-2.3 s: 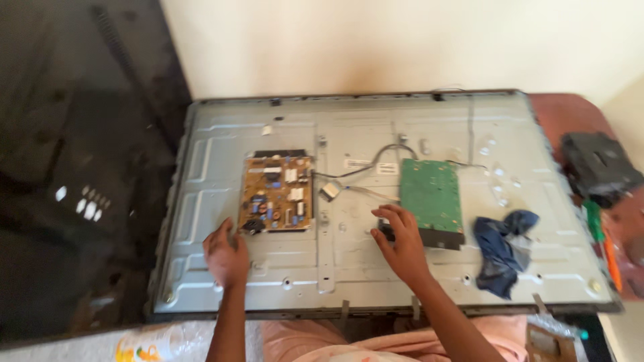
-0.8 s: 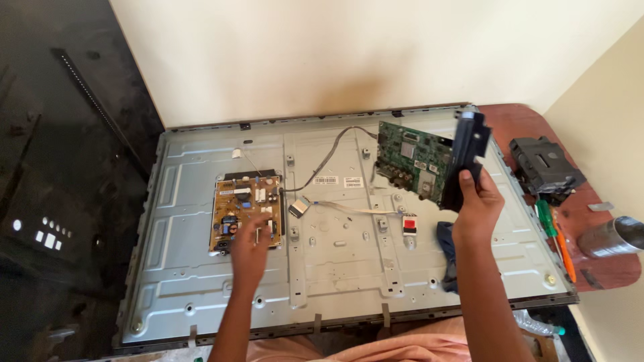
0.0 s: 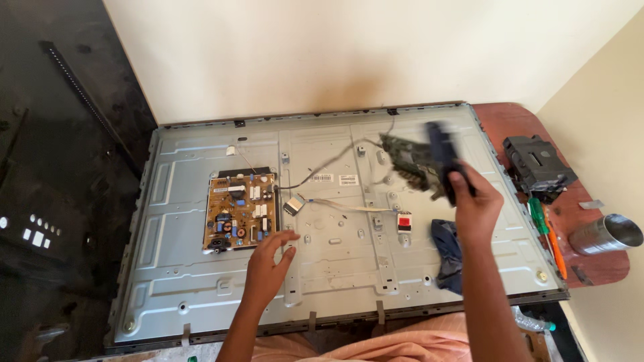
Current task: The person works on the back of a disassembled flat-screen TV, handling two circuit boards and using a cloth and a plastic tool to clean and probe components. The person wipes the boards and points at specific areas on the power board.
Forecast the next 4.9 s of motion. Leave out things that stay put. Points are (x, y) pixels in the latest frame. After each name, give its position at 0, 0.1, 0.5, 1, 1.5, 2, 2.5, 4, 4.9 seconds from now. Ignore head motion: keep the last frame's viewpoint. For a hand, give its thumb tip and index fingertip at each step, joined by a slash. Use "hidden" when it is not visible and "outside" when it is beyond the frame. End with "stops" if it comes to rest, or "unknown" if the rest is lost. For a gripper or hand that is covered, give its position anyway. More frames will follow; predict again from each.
green circuit board with black bracket: (421, 164) (407, 161) (362, 194) (347, 163) (327, 158) (346, 187) (365, 157) (424, 179) (410, 182)
left hand: (294, 248)/(297, 235) (297, 242)/(296, 225) (347, 221)/(337, 182) (341, 195)/(328, 177) (303, 188)/(296, 188) (317, 209)/(313, 181) (304, 183)/(270, 136) (302, 267)/(289, 242) (300, 265)/(288, 242)
right hand: (451, 175)/(454, 162) (438, 175)/(434, 163) (382, 184)/(373, 185) (353, 179)/(327, 166) (402, 202)/(411, 176) (380, 188)/(390, 143) (398, 154)/(400, 129) (449, 184)/(450, 188) (451, 196)/(448, 204)

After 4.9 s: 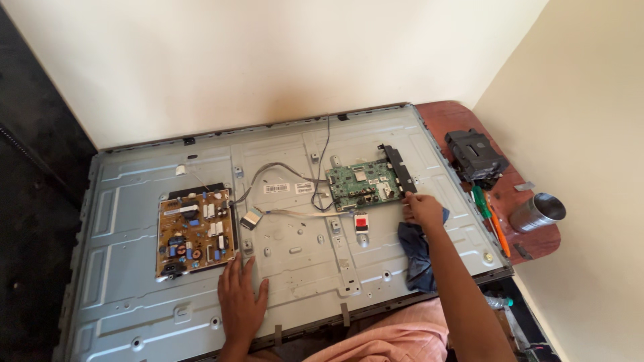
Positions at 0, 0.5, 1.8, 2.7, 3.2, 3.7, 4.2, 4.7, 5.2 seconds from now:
right hand: (407, 193)/(405, 201) (394, 181)/(400, 175) (416, 191)/(417, 186) (413, 194)/(414, 189) (416, 195)/(419, 187) (412, 195)/(414, 186) (414, 191)/(413, 181) stops

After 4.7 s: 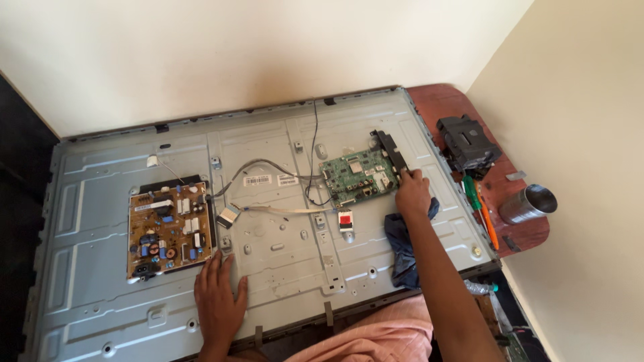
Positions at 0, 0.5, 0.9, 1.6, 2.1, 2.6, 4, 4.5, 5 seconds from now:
right hand: (401, 181)/(402, 171) (400, 182)/(401, 171) (400, 182)/(401, 171) (371, 203)/(370, 179) (371, 196)/(371, 177) (377, 188)/(378, 168) (373, 189)/(372, 170) (370, 199)/(368, 178) (373, 197)/(371, 177)

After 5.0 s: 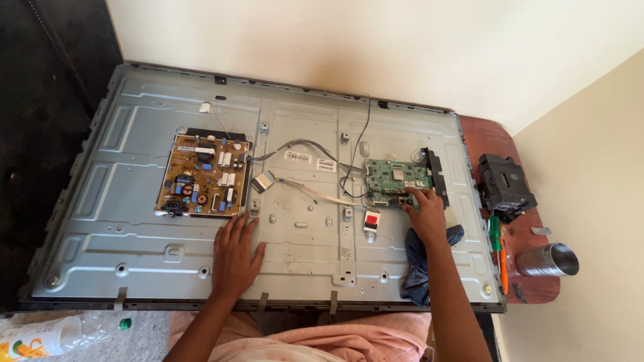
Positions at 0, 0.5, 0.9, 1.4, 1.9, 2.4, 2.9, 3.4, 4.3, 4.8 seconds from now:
dark blue cloth: (417, 263) (417, 263) (417, 263) (417, 263) (417, 263) (417, 263) (427, 254) (298, 242) (238, 192) (247, 196)
left hand: (262, 244)/(254, 217) (263, 244)/(254, 217) (263, 243)/(255, 217) (263, 244)/(254, 217) (263, 245)/(255, 220) (265, 244)/(256, 219) (267, 243)/(258, 218) (263, 244)/(255, 219) (240, 226)/(226, 199) (242, 226)/(228, 198)
right hand: (404, 208)/(408, 188) (404, 208)/(408, 189) (404, 209)/(407, 189) (404, 209)/(407, 189) (413, 212)/(423, 183) (415, 242)/(433, 222) (437, 246)/(439, 227) (281, 260)/(277, 235) (245, 191)/(231, 180) (252, 191)/(237, 183)

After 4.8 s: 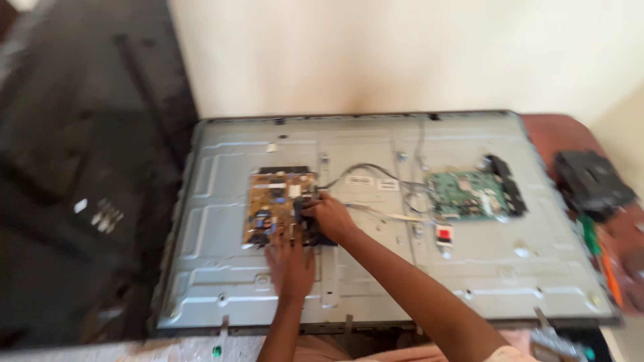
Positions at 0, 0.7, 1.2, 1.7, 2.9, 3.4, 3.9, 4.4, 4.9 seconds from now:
dark blue cloth: (312, 221) (372, 246) stops
orange plastic brush tool: (611, 279) (611, 279) (606, 249) (608, 257) (287, 193) (283, 195) (297, 185) (275, 196) (266, 186)
right hand: (316, 216)/(301, 211) (510, 228)/(520, 213) (613, 265)/(617, 256) (603, 258)/(616, 266) (317, 219)/(297, 198) (313, 215)/(295, 198) (312, 197)/(293, 185) (290, 208)/(275, 194) (287, 202)/(271, 186)

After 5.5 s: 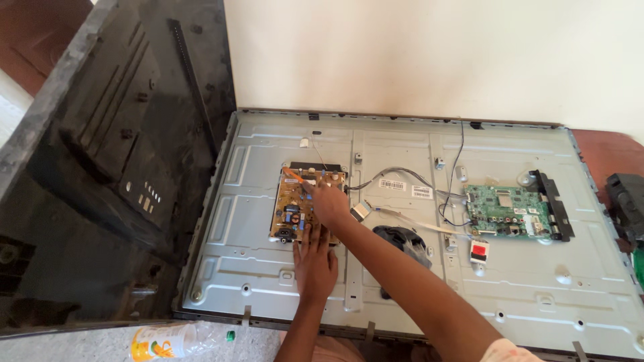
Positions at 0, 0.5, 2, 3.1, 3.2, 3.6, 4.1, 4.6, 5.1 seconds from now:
orange plastic brush tool: (301, 182) (292, 197) (310, 200) (323, 179) (312, 178) (332, 186) (334, 194) (346, 188) (347, 189)
right hand: (318, 199)/(304, 179) (321, 212)/(301, 201) (332, 231)/(321, 206) (338, 199)/(326, 183) (326, 190)/(314, 178) (358, 208)/(339, 191) (359, 221)/(342, 198) (370, 211)/(352, 192) (371, 211)/(352, 191)

